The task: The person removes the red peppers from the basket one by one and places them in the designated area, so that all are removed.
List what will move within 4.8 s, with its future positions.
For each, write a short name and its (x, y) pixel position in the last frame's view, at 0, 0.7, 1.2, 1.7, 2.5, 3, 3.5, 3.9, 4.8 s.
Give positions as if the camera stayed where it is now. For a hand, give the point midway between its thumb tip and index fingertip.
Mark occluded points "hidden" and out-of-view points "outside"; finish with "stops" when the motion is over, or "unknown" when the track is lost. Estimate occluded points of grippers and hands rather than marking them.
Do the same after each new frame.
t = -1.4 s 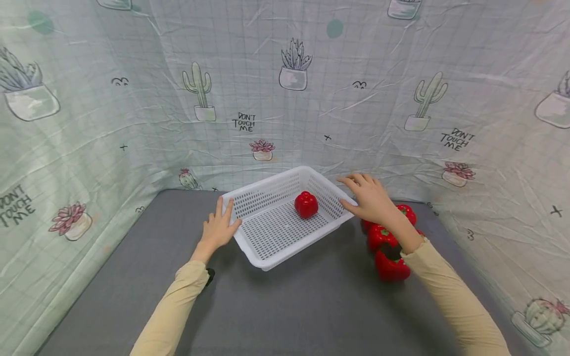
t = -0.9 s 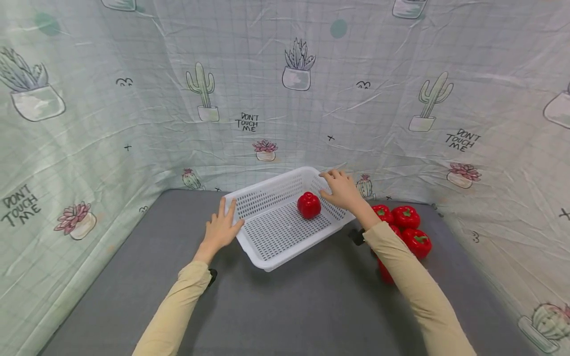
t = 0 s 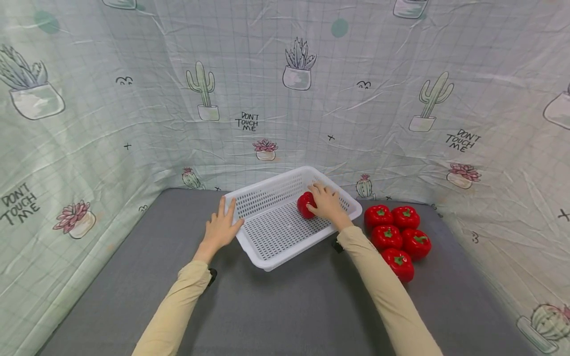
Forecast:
red bell pepper: (308, 205) (308, 208) (310, 213) (310, 213) (308, 207) (306, 201) (308, 199) (312, 204) (342, 219)
right hand: (306, 196) (306, 207) (308, 212) (305, 214) (303, 206) (299, 204) (300, 205) (305, 210) (340, 222)

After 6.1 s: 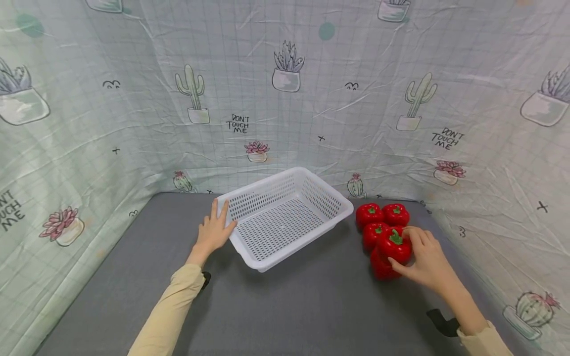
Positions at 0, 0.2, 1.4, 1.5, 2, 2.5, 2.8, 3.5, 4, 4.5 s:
red bell pepper: (395, 246) (402, 247) (411, 256) (408, 259) (393, 264) (389, 263) (387, 264) stops
red bell pepper: (385, 265) (385, 265) (385, 265) (385, 265) (385, 265) (385, 265) (385, 265) (385, 265) (385, 265) (436, 297)
right hand: (398, 250) (403, 251) (412, 257) (408, 259) (391, 266) (387, 264) (386, 265) (395, 263) (432, 269) (435, 280)

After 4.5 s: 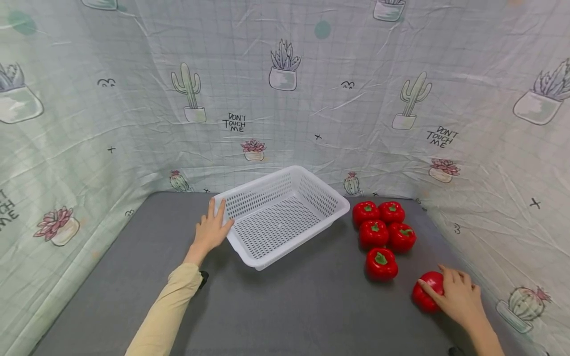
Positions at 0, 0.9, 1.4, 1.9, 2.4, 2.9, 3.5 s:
red bell pepper: (430, 292) (430, 287) (421, 272) (412, 265) stops
right hand: (430, 276) (428, 283) (416, 270) (407, 269) stops

